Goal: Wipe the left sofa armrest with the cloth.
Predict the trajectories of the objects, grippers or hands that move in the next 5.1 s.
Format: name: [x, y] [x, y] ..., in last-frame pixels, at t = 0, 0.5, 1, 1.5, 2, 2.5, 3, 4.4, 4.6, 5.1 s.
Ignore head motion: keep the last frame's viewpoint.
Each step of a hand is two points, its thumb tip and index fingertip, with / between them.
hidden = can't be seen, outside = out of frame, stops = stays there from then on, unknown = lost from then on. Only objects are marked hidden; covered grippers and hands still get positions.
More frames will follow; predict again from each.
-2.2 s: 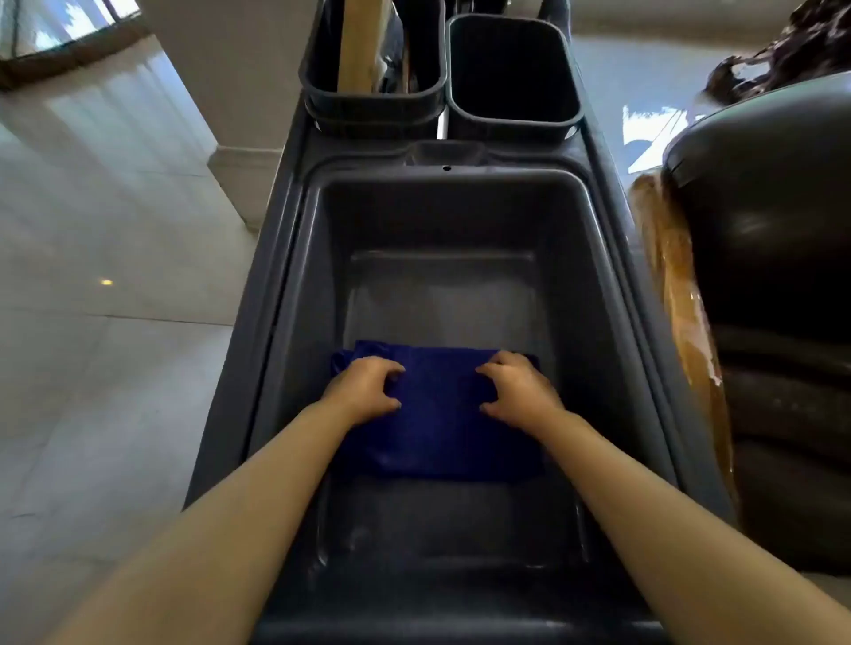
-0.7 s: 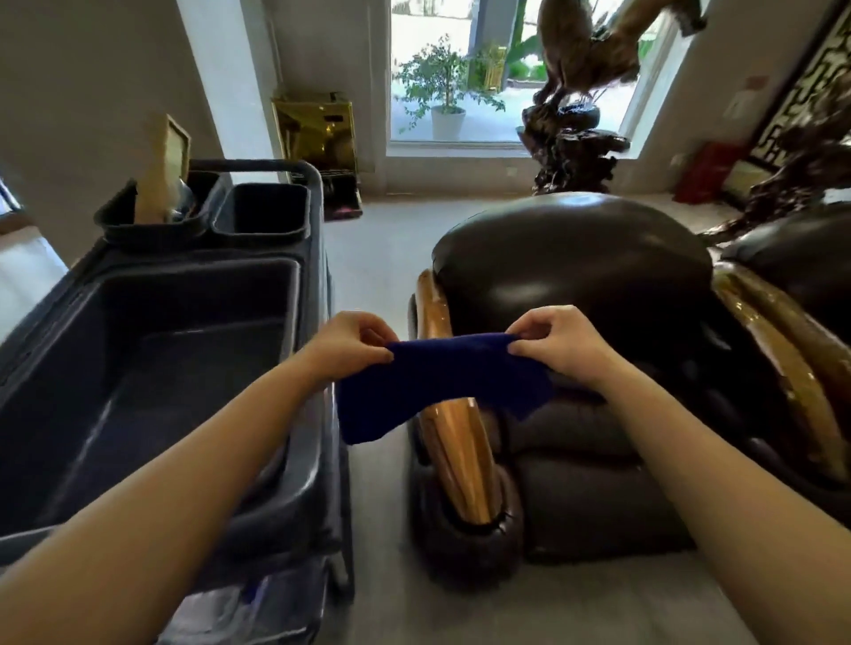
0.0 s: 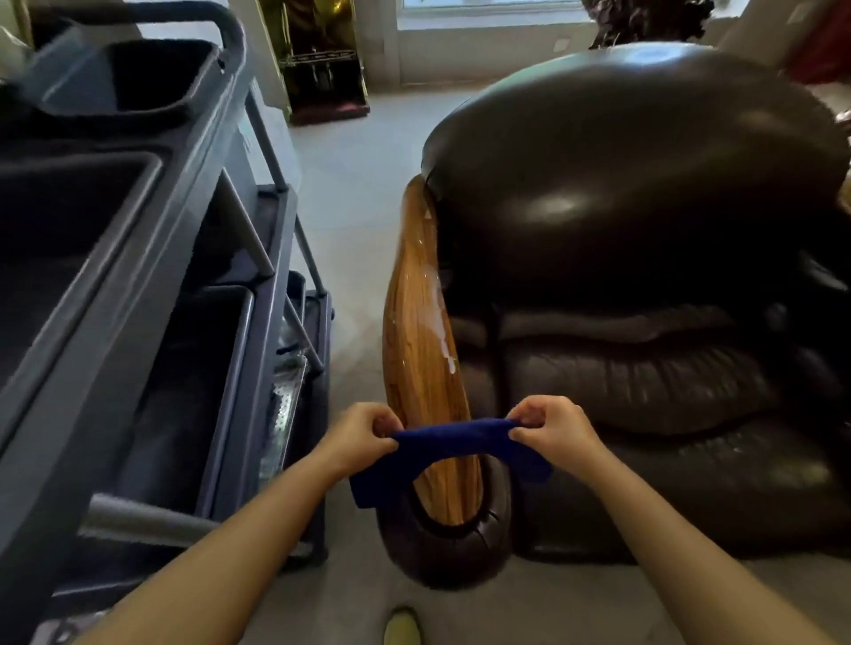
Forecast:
blue cloth: [449, 443] [439, 411] [434, 393] [422, 330] [414, 268] [412, 265] [416, 231] [417, 236] [426, 182] [635, 24]
left hand: [394, 443]/[404, 437] [392, 377]/[390, 356] [430, 391]/[414, 367] [419, 332]/[407, 312] [414, 265]/[402, 242] [406, 279]/[401, 250] [410, 245]/[403, 221] [399, 233]/[409, 231] [407, 176]/[417, 176] [594, 14]/outside
right hand: [506, 432]/[502, 420] [476, 374]/[472, 366] [444, 386]/[467, 358] [426, 324]/[446, 296] [419, 258]/[439, 235] [419, 276]/[423, 248] [422, 239]/[422, 213] [431, 234]/[431, 227] [446, 184]/[446, 174] [679, 31]/[667, 11]

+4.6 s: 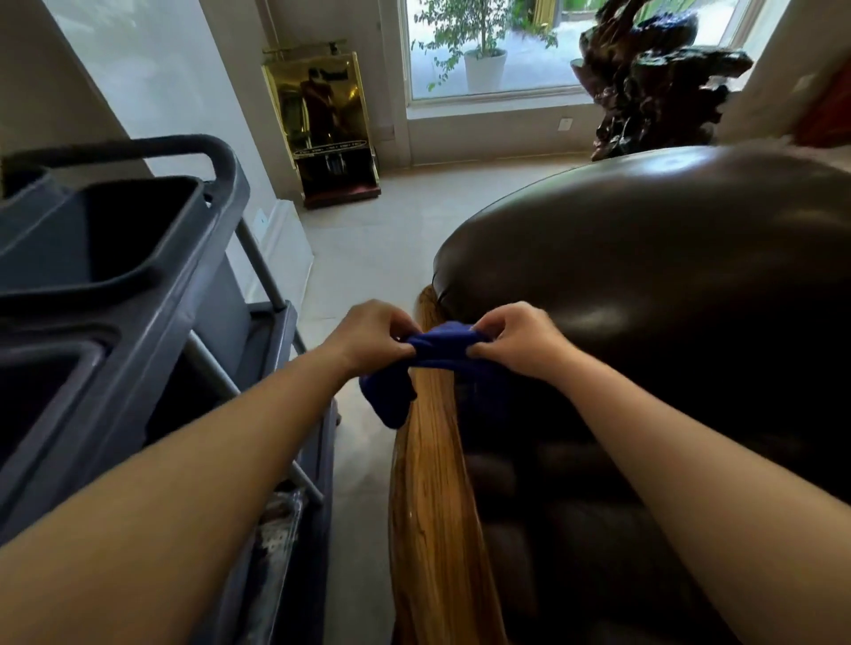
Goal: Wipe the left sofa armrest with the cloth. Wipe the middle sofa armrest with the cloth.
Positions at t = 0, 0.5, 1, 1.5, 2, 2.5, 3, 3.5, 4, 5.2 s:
blue cloth: [440, 352] [832, 280] hidden hidden outside outside outside outside outside outside
left hand: [414, 348]/[427, 342] [768, 257]/outside unknown
right hand: [467, 351]/[465, 335] outside unknown

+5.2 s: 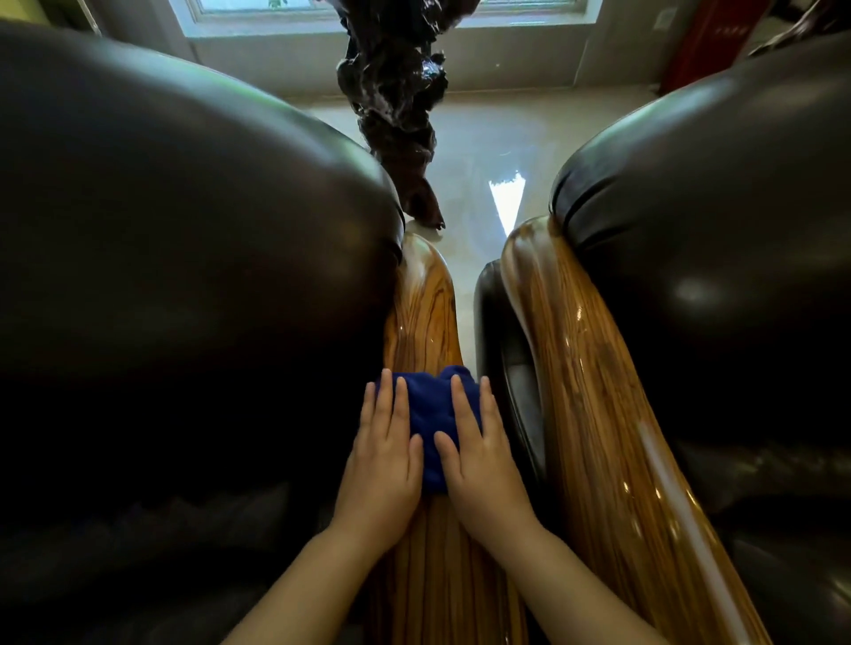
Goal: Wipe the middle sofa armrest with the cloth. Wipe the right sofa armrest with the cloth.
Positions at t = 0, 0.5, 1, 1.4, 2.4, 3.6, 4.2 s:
blue cloth: [429, 426] [429, 386] [430, 345] [448, 449] hidden outside outside
left hand: [413, 426]/[391, 373] [414, 399]/[414, 341] [408, 354]/[415, 306] [415, 436]/[432, 414] unknown
right hand: [437, 423]/[463, 370] [450, 401]/[449, 349] [450, 355]/[451, 328] [478, 432]/[466, 414] unknown

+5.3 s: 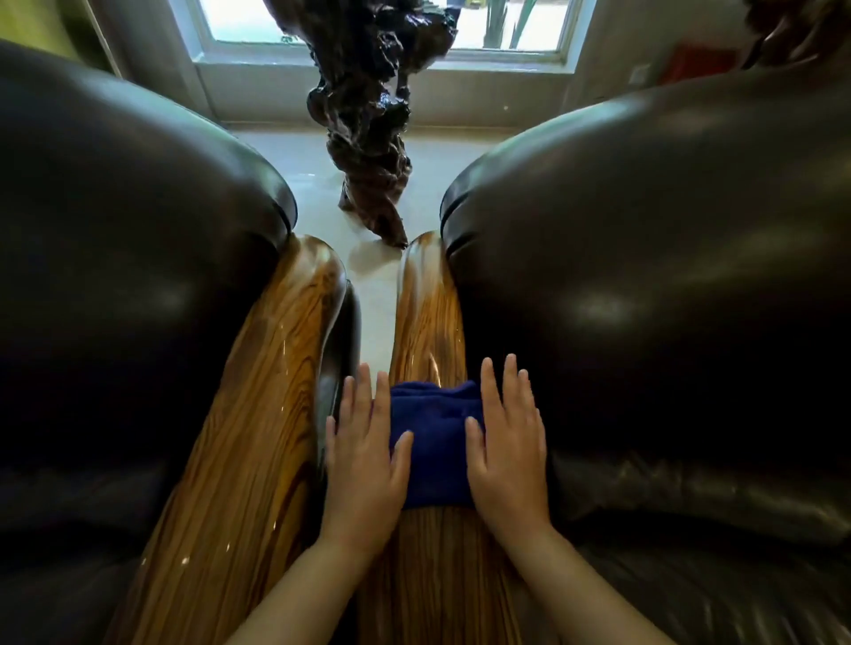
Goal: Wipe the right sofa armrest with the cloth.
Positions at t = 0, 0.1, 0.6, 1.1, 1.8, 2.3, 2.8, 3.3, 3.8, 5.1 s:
blue cloth: [436, 444] [433, 439] [433, 375] [432, 330] [448, 333] hidden hidden hidden hidden outside
left hand: [409, 427]/[382, 371] [405, 469]/[401, 410] [416, 397]/[419, 334] [424, 343]/[421, 290] [406, 332]/[416, 312] unknown
right hand: [464, 415]/[486, 359] [468, 449]/[477, 393] [455, 388]/[458, 334] [446, 338]/[456, 295] [482, 328]/[474, 308] unknown

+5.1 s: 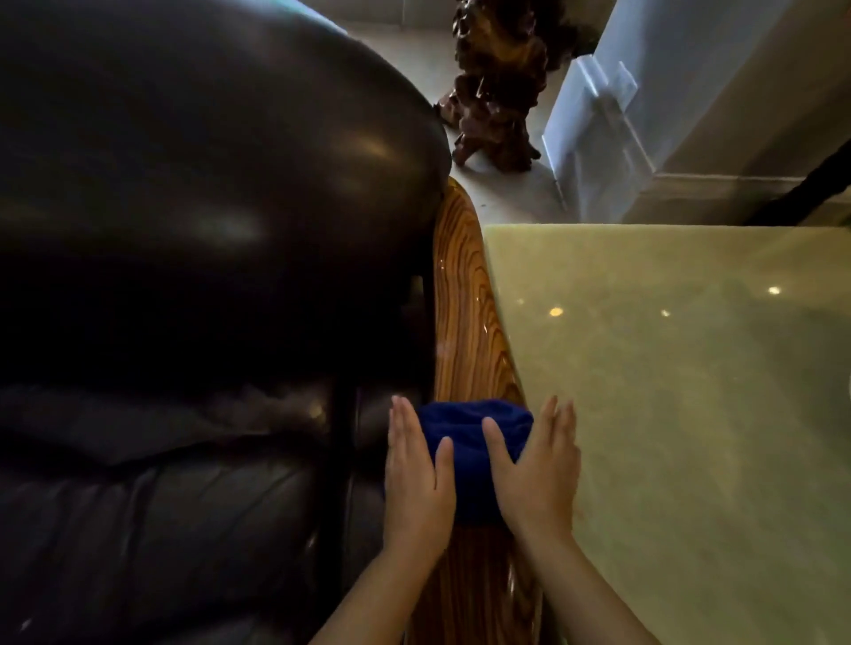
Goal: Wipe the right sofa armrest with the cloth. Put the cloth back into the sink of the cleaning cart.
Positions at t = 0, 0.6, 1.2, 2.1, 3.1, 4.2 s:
blue cloth: [469, 459] [463, 419] [459, 375] [462, 291] [475, 306] hidden
left hand: [447, 431]/[400, 393] [447, 382]/[409, 355] [453, 370]/[423, 341] [450, 308]/[456, 265] [451, 291]/[461, 276] unknown
right hand: [489, 421]/[555, 387] [483, 371]/[530, 347] [467, 363]/[497, 322] [478, 313]/[478, 274] [510, 285]/[514, 286] unknown

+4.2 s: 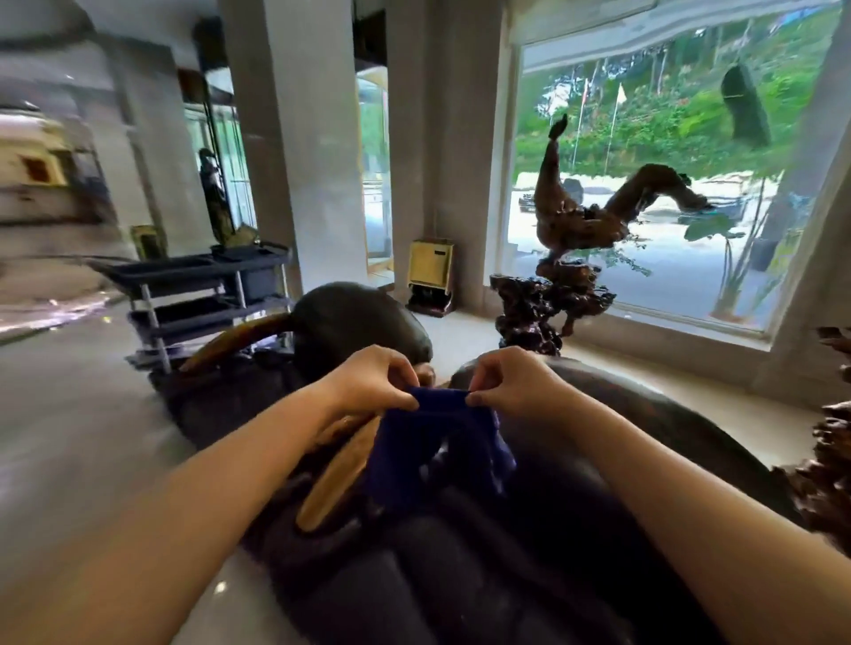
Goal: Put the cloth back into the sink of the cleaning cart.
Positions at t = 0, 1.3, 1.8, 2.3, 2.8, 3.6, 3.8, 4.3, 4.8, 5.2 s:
blue cloth: [439, 436] [44, 342] outside outside outside [69, 218] [92, 213] [132, 200] [147, 210] [153, 248]
left hand: [420, 406]/[423, 395] [25, 330]/[26, 322] outside outside outside [65, 185]/[66, 183] [88, 173]/[91, 170] [128, 164]/[124, 162] [149, 189]/[148, 188] [162, 238]/[161, 236]
right hand: [471, 403]/[474, 398] [65, 323]/[66, 319] outside outside [18, 251]/[16, 249] [85, 192]/[84, 191] [104, 178]/[107, 177] [139, 166]/[141, 164] [157, 189]/[154, 188] [167, 238]/[166, 236]

